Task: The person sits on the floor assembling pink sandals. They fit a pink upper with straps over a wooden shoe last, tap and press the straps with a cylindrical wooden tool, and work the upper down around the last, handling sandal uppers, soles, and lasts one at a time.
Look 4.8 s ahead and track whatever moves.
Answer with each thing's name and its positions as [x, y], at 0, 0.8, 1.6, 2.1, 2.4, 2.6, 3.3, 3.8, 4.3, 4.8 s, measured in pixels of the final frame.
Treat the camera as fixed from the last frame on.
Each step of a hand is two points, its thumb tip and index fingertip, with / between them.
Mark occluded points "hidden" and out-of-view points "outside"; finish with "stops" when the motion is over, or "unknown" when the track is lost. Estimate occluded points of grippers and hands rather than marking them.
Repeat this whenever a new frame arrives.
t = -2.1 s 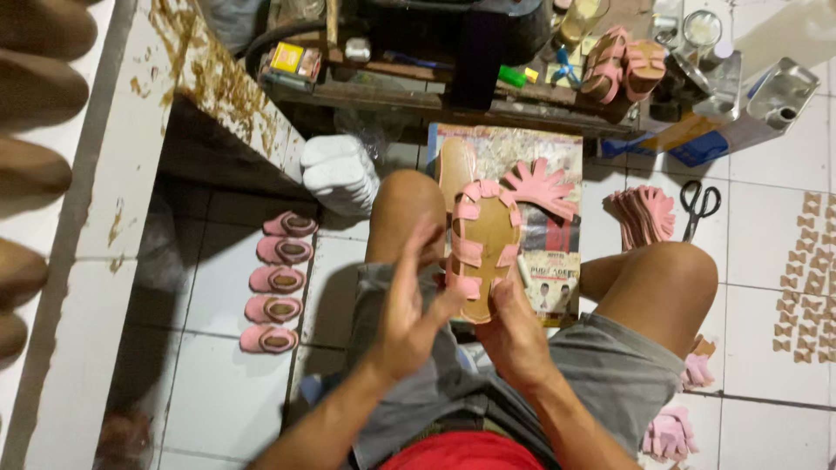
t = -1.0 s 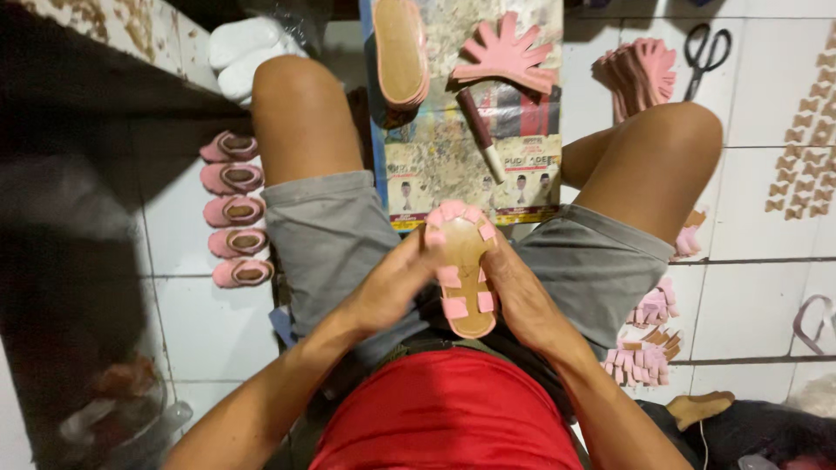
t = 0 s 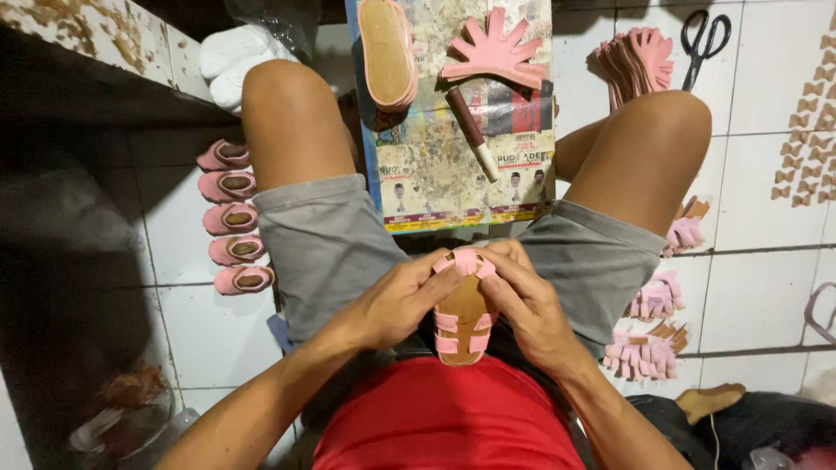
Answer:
pink sandal on a wooden last: [464, 307] [420, 274] [407, 262] [250, 172] [251, 134] [277, 105] [298, 121] [306, 124] [308, 115] [295, 129]
maroon cylindrical tool with pale handle: [472, 132] [472, 132] [472, 132] [443, 103] [428, 97] [309, 159] [366, 152] [355, 152] [323, 151] [340, 166]
left hand: [461, 271]/[470, 280] [343, 200]/[437, 199] [390, 248]/[378, 141] [209, 151]/[250, 104] [206, 95]/[232, 57] [279, 84]/[275, 41] [304, 90]/[288, 43] [305, 98]/[300, 50] [305, 101]/[299, 50] [279, 91]/[295, 58]
right hand: [487, 279]/[466, 258] [457, 345]/[449, 332] [436, 253]/[424, 273] [421, 106]/[436, 84] [423, 113]/[410, 97] [340, 183]/[315, 139] [384, 162]/[360, 130] [381, 165]/[361, 129] [366, 179]/[348, 147] [361, 178]/[341, 148]

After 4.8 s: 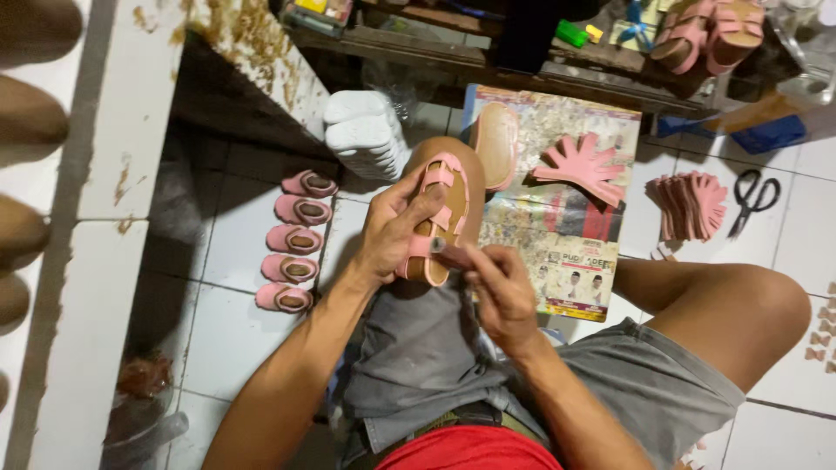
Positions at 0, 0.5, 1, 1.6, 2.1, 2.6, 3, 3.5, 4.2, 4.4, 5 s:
pink sandal on a wooden last: [435, 219] [437, 228] [445, 231] [435, 223] [439, 223] [442, 245] [443, 245] [447, 249] [464, 207] [476, 203] [453, 197]
maroon cylindrical tool with pale handle: [464, 260] [481, 236] [465, 222] [493, 229] [552, 220] [513, 236] [523, 229] [476, 226] [526, 226] [497, 228] [510, 229]
left hand: [440, 191]/[449, 164] [442, 189]/[453, 165] [453, 192]/[459, 167] [428, 183]/[454, 177] [456, 228]/[459, 177] [471, 264]/[473, 213] [474, 261]/[479, 211] [467, 263]/[485, 220] [490, 249]/[496, 179] [487, 253]/[497, 184] [469, 241]/[481, 173]
right hand: [470, 271]/[467, 244] [488, 253]/[487, 222] [485, 247]/[487, 218] [497, 242]/[493, 215] [551, 239]/[554, 210] [514, 243]/[510, 214] [524, 240]/[521, 210] [484, 244]/[485, 217] [524, 229]/[524, 201] [512, 240]/[517, 214] [508, 233]/[510, 202]

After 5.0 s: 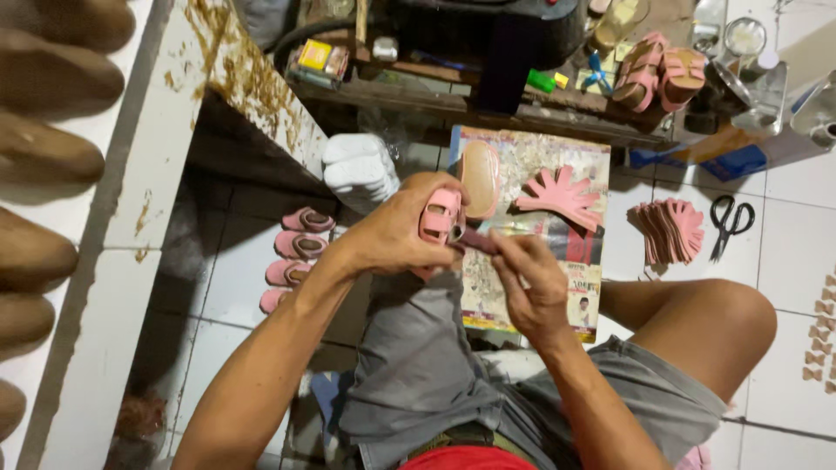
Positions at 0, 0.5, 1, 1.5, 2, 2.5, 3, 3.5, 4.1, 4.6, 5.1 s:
pink sandal on a wooden last: [439, 222] [435, 225] [441, 233] [447, 252] [459, 261] [451, 243] [487, 279] [471, 277] [474, 281] [462, 275] [424, 230]
maroon cylindrical tool with pale handle: [486, 244] [446, 242] [472, 241] [500, 258] [480, 249] [497, 272] [528, 243] [502, 317] [498, 332] [493, 319] [432, 277]
left hand: [455, 260]/[463, 200] [446, 269]/[458, 206] [459, 266]/[466, 198] [462, 272]/[473, 220] [467, 276]/[481, 216] [470, 273]/[477, 207] [478, 230]/[506, 213] [468, 241]/[476, 240] [471, 240]/[481, 239] [451, 237]/[484, 223] [424, 207]/[405, 181]
right hand: [490, 253]/[489, 225] [465, 261]/[466, 235] [487, 254]/[484, 228] [502, 264]/[499, 237] [497, 272]/[498, 245] [502, 283]/[499, 256] [523, 268]/[529, 241] [516, 323]/[512, 300] [523, 335]/[521, 314] [505, 327]/[501, 308] [457, 296]/[452, 271]

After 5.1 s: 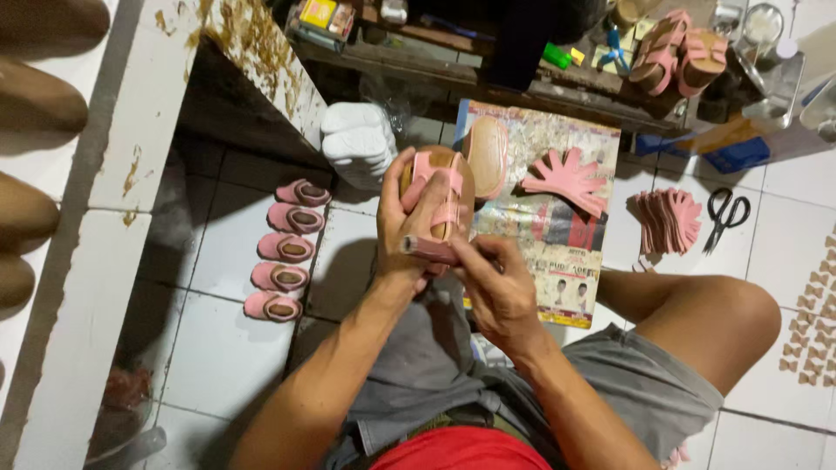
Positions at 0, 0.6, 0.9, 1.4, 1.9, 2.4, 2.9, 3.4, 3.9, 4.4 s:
pink sandal on a wooden last: [436, 202] [431, 213] [437, 214] [440, 218] [440, 224] [440, 228] [444, 227] [453, 236] [512, 276] [510, 293]
maroon cylindrical tool with pale handle: [441, 252] [495, 247] [465, 259] [502, 243] [477, 224] [467, 220] [504, 229] [535, 259] [527, 312] [519, 373]
left hand: [440, 177]/[417, 149] [438, 179]/[425, 153] [435, 183]/[425, 157] [442, 192]/[433, 164] [436, 189]/[435, 166] [439, 195]/[434, 169] [445, 201]/[440, 174] [459, 218]/[450, 173] [431, 201]/[531, 195] [449, 206]/[532, 243]
right hand: [465, 272]/[464, 246] [494, 255]/[488, 230] [473, 263]/[468, 238] [503, 244]/[501, 215] [493, 235]/[494, 206] [491, 230]/[490, 203] [513, 230]/[512, 203] [556, 262]/[548, 230] [519, 317]/[544, 283] [514, 333]/[551, 300]

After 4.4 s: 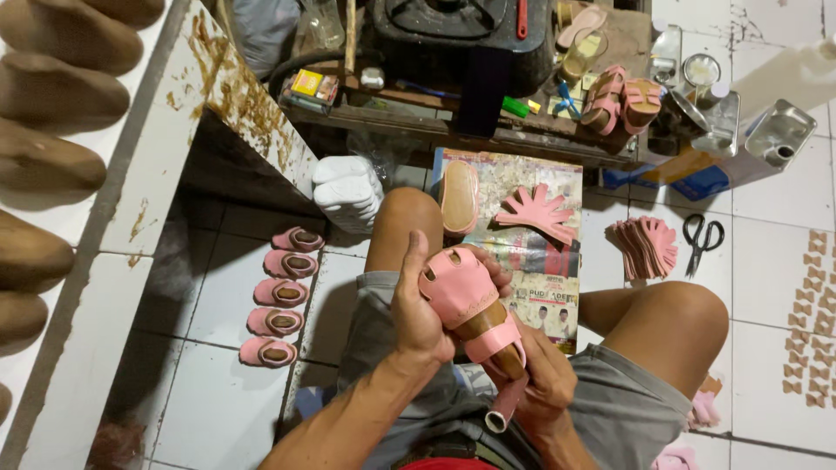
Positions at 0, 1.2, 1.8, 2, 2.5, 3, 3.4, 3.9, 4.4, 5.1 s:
pink sandal on a wooden last: [473, 311] [457, 329] [475, 364] [463, 363] [463, 402] [462, 337] [508, 367] [338, 313] [263, 398] [245, 383]
maroon cylindrical tool with pale handle: [507, 402] [492, 269] [497, 276] stops
left hand: [410, 234]/[484, 262] [443, 287]/[463, 268] [463, 307]/[482, 276] [455, 306]/[480, 270] [473, 345]/[505, 315] [444, 315]/[436, 274] [450, 433]/[477, 335] [292, 330]/[290, 306] [191, 377]/[201, 377] [221, 341]/[188, 348]
right hand: [483, 351]/[513, 317] [487, 315]/[485, 282] [521, 389]/[540, 370] [541, 405]/[562, 376] [536, 390]/[567, 359] [516, 360]/[469, 363] [508, 374]/[489, 344] [502, 293]/[482, 283] [485, 275]/[481, 278] [437, 273]/[439, 267]

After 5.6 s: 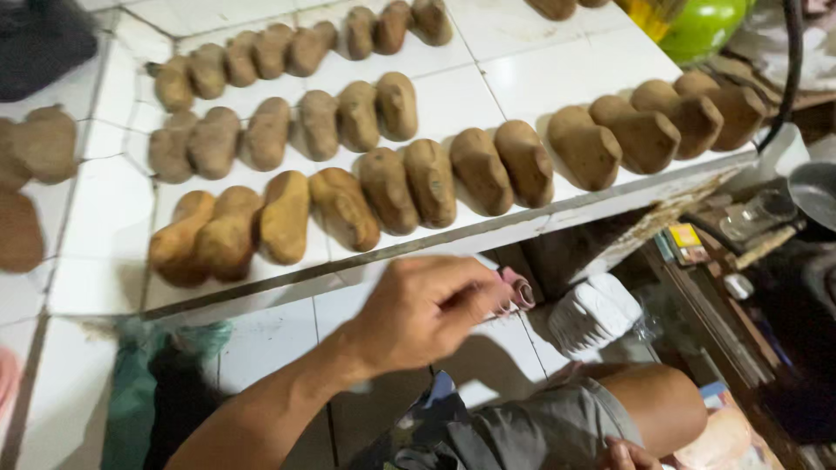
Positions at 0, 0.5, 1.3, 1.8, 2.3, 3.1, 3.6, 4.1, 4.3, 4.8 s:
light brown wooden shoe last: hidden outside [546, 372] [616, 431] outside outside outside outside outside outside
brown wooden shoe last: hidden outside outside outside [288, 396] outside stops
pink and tan insole: [722, 451] [722, 451] [722, 451] [722, 451] [722, 451] [737, 457] [719, 449] [681, 439] outside outside
left hand: [497, 295]/[494, 294] [3, 181]/outside [18, 54]/[8, 77] outside [595, 230]/[634, 170] outside/[797, 445] [774, 467]/[818, 433] [695, 446]/[706, 421] outside outside
right hand: [601, 406]/[599, 394] [579, 398]/[579, 381] [576, 325]/[519, 314] [647, 375]/[577, 370] outside outside outside outside outside outside

